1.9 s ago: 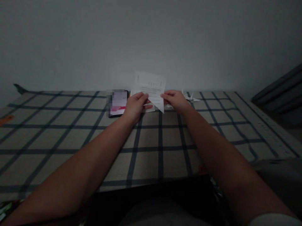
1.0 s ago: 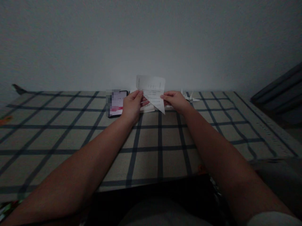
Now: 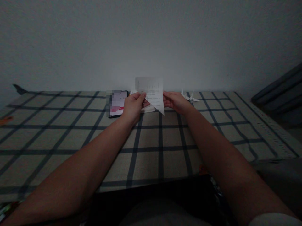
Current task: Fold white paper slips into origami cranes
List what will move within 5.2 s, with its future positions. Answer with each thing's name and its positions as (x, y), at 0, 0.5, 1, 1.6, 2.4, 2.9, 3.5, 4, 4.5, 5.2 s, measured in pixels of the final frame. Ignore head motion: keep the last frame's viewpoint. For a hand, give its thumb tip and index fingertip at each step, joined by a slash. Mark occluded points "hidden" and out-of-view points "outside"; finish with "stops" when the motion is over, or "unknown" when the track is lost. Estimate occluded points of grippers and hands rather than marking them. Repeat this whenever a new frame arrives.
white printed paper slip: (151, 92) (153, 94) (152, 91) (158, 113) (155, 116) (160, 107) (162, 99) (169, 92) (173, 90) (157, 95)
left hand: (148, 91)/(146, 97) (146, 90)/(143, 98) (146, 88)/(148, 96) (154, 104)/(151, 112) (155, 103)/(155, 106) (153, 105)/(154, 108) (151, 102)/(151, 104) (152, 102)/(152, 104) (152, 100)/(153, 98) (150, 94)/(149, 99)
right hand: (160, 92)/(159, 97) (160, 95)/(162, 96) (159, 92)/(161, 94) (156, 98)/(156, 99) (157, 102)/(156, 103) (165, 91)/(164, 92) (161, 90)/(161, 91) (166, 88)/(167, 87) (172, 86)/(171, 84) (159, 95)/(159, 97)

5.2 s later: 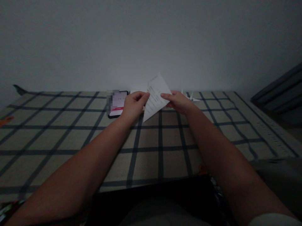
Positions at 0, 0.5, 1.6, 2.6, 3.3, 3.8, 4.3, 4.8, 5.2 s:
white printed paper slip: (157, 95) (155, 82) (157, 86) (152, 93) (153, 100) stops
left hand: (150, 94)/(149, 99) (147, 88)/(145, 86) (153, 96)/(149, 99) unknown
right hand: (158, 95)/(159, 97) (162, 84)/(164, 91) (162, 92)/(162, 93) (157, 91)/(159, 96) (155, 96)/(157, 99) (155, 93)/(156, 96) (157, 89)/(157, 93) stops

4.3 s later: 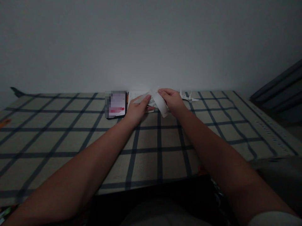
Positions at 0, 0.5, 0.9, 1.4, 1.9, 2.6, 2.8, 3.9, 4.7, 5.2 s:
white printed paper slip: (153, 98) (152, 98) (152, 100) (151, 99) (147, 97) (144, 96) (144, 94) (138, 91) (136, 89) (143, 94)
left hand: (153, 95)/(152, 97) (155, 99)/(150, 98) (153, 100)/(148, 96) (154, 101)/(150, 96) (149, 97)/(146, 95) (148, 94)/(145, 93) (152, 97)/(149, 95) (148, 94)/(145, 96) (146, 92)/(143, 93) (152, 100)/(150, 98)
right hand: (155, 90)/(156, 93) (154, 92)/(155, 94) (156, 90)/(157, 93) (156, 90)/(160, 95) (152, 97)/(154, 99) (153, 97)/(153, 99) (153, 96)/(154, 98) (151, 99)/(152, 100) (151, 101)/(151, 98) (152, 101)/(153, 99)

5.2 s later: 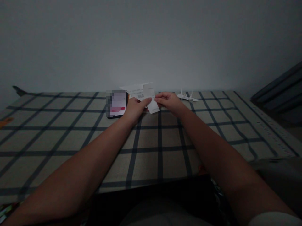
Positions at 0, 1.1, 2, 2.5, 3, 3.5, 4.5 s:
white printed paper slip: (143, 94) (136, 90) (138, 90) (138, 93) (140, 94) (145, 98) (149, 101)
left hand: (153, 100)/(151, 97) (150, 94)/(148, 96) (151, 94)/(148, 96) (150, 93)/(145, 92) (150, 95)/(145, 93) (153, 99)/(147, 91) (154, 98)/(151, 96)
right hand: (152, 100)/(154, 99) (150, 102)/(155, 104) (150, 103)/(158, 104) (148, 101)/(155, 108) (149, 102)/(155, 109) (152, 99)/(155, 100) (156, 94)/(156, 95)

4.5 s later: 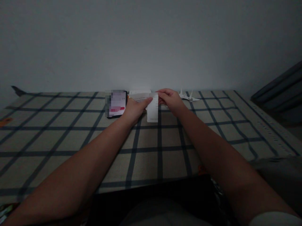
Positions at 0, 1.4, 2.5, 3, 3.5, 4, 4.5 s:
white printed paper slip: (148, 100) (151, 100) (147, 98) (146, 98) (144, 96) (145, 95) (143, 93)
left hand: (154, 98)/(150, 96) (155, 99)/(151, 96) (151, 96)/(149, 96) (150, 95)/(147, 95) (148, 92)/(144, 94) (151, 97)/(147, 95) (147, 93)/(144, 92)
right hand: (155, 93)/(155, 94) (158, 92)/(159, 95) (154, 96)/(157, 99) (155, 102)/(157, 98) (153, 100)/(153, 101) stops

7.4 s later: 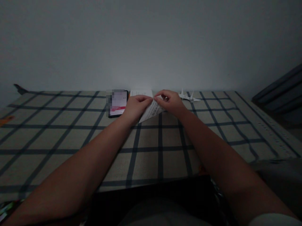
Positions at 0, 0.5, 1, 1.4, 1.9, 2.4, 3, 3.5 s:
white printed paper slip: (153, 109) (153, 109) (154, 109) (152, 104) (155, 105) (157, 107) (158, 108) (151, 101)
left hand: (154, 100)/(153, 101) (153, 100)/(153, 101) (154, 101)/(151, 100) (153, 100)/(152, 101) (152, 96)/(152, 98) (154, 99)/(154, 101) (154, 99)/(153, 101) (138, 84)/(136, 87)
right hand: (154, 98)/(155, 100) (154, 98)/(154, 100) (155, 97)/(159, 101) (157, 93)/(155, 97) (155, 97)/(155, 98) (156, 99)/(156, 100) (155, 100)/(156, 100) (156, 93)/(158, 96)

